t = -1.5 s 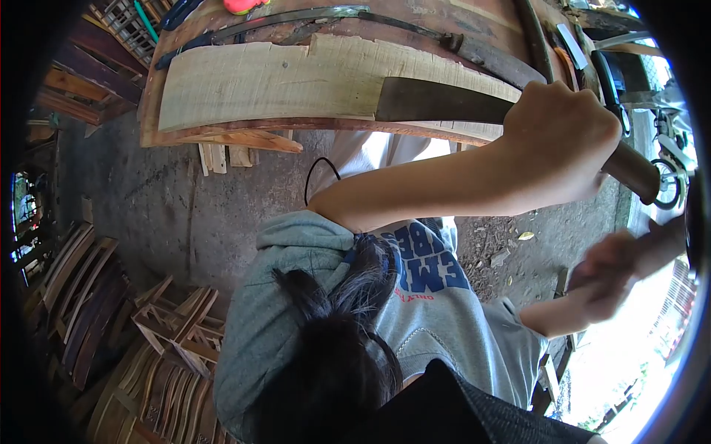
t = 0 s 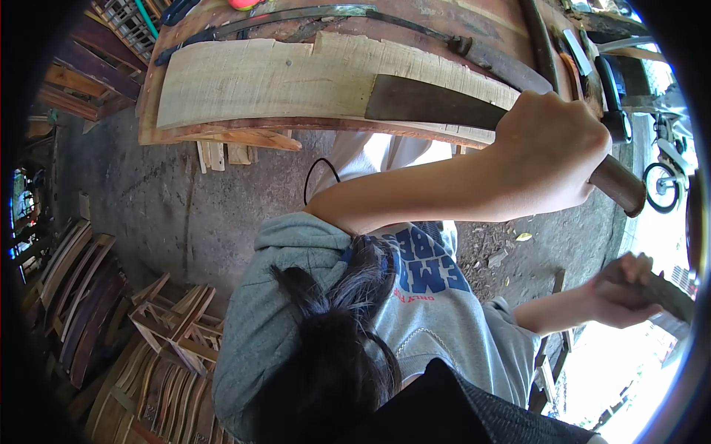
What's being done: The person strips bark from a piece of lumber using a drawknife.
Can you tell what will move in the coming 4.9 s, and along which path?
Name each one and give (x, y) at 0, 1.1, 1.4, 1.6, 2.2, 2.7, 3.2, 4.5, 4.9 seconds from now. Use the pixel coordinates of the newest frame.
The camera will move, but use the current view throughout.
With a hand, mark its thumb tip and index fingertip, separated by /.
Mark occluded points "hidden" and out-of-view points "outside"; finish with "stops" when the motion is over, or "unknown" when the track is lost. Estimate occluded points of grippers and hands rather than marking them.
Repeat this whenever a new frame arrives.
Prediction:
wide chisel with wooden handle: (497, 119) (454, 93) (445, 90) (417, 85) (453, 146) (524, 112) (521, 110) (499, 113) (500, 109)
curved dark wooden block: (655, 296) (590, 207) (581, 199) (597, 218) (589, 219) (638, 283) (656, 262) (651, 254) (658, 260)
left hand: (572, 169)/(577, 152) (530, 141)/(534, 125) (525, 126)/(527, 111) (503, 123)/(505, 103) (511, 199)/(510, 192) (600, 164)/(601, 149) (598, 157)/(596, 142) (567, 166)/(570, 146) (577, 167)/(573, 143)
right hand: (642, 300)/(644, 264) (565, 233)/(567, 202) (572, 230)/(572, 192) (578, 217)/(573, 186) (585, 219)/(577, 193) (638, 283)/(640, 249) (656, 276)/(648, 256) (646, 259)/(632, 232) (652, 265)/(638, 231)

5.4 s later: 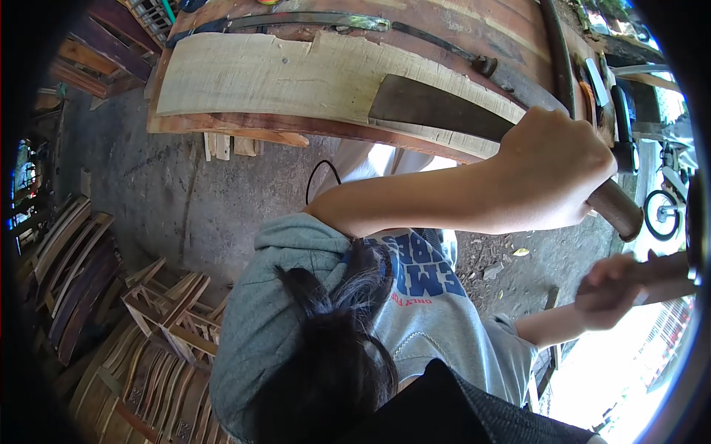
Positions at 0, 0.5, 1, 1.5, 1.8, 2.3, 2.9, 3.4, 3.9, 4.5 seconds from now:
wide chisel with wooden handle: (505, 132) (496, 127) (482, 115) (443, 87) (427, 84) (393, 87) (334, 76) (243, 72) (212, 58) (497, 119)
curved dark wooden block: (644, 283) (620, 246) (629, 281) (585, 203) (565, 199) (629, 265) (542, 173) (607, 201) (459, 117) (590, 225)
left hand: (573, 191)/(574, 173) (560, 186)/(574, 165) (548, 173)/(563, 153) (530, 141)/(539, 121) (514, 127)/(526, 109) (478, 129)/(494, 99) (427, 112)/(439, 81) (327, 74)/(325, 49) (288, 49)/(277, 27) (556, 194)/(549, 190)
right hand: (637, 292)/(640, 248) (606, 274)/(608, 232) (634, 281)/(628, 235) (562, 239)/(559, 205) (551, 229)/(548, 195) (609, 259)/(603, 227) (548, 223)/(531, 182) (584, 213)/(563, 154) (404, 186)/(418, 144) (582, 254)/(573, 210)

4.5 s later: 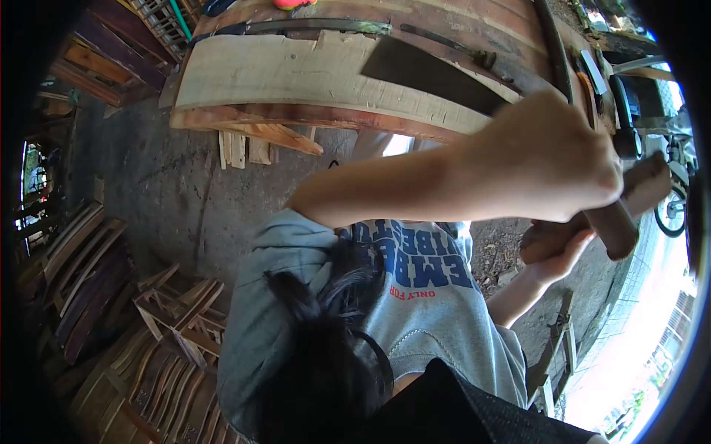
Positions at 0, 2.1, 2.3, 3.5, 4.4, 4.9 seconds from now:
wide chisel with wooden handle: (505, 111) (489, 109) (490, 99) (475, 98) (434, 76) (401, 64)
curved dark wooden block: (600, 212) (653, 271) (643, 244) (642, 261) (631, 239) (557, 160)
left hand: (564, 177)/(558, 174) (556, 159)/(564, 141) (575, 155)/(575, 130) (543, 150)/(561, 126) (511, 112)/(528, 90) (478, 94)/(486, 79)
right hand: (594, 241)/(583, 200) (644, 281)/(635, 248) (664, 294)/(662, 249) (628, 273)/(626, 232) (620, 231)/(610, 192) (524, 202)/(515, 183)

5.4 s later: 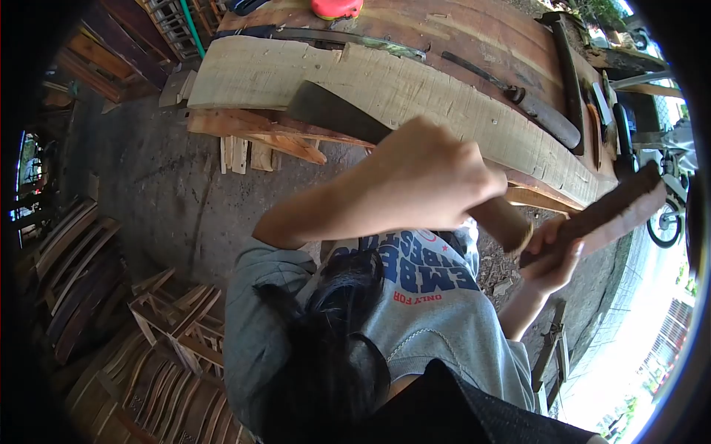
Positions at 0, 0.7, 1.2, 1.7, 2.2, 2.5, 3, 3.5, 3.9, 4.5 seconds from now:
wide chisel with wooden handle: (400, 150) (471, 13) (469, 32) (491, 43) stops
curved dark wooden block: (600, 222) (603, 277) (614, 255) (624, 166) (610, 138) (617, 148) stops
left hand: (462, 191)/(472, 188) (540, 89)/(524, 46) (544, 71)/(532, 42) (416, 85)/(419, 66) (295, 26)/(291, 17) (357, 14)/outside (476, 46)/(475, 16) (629, 140)/(623, 117) (619, 219)/(630, 208) (357, 24)/(358, 12)
right hand: (580, 243)/(567, 208) (601, 281)/(596, 255) (607, 262)/(600, 242) (618, 179)/(627, 182) (617, 153)/(627, 148) (615, 213)/(623, 201) (581, 232)/(584, 227) (578, 238)/(587, 234) (563, 228)/(573, 225) (582, 236)/(588, 236)

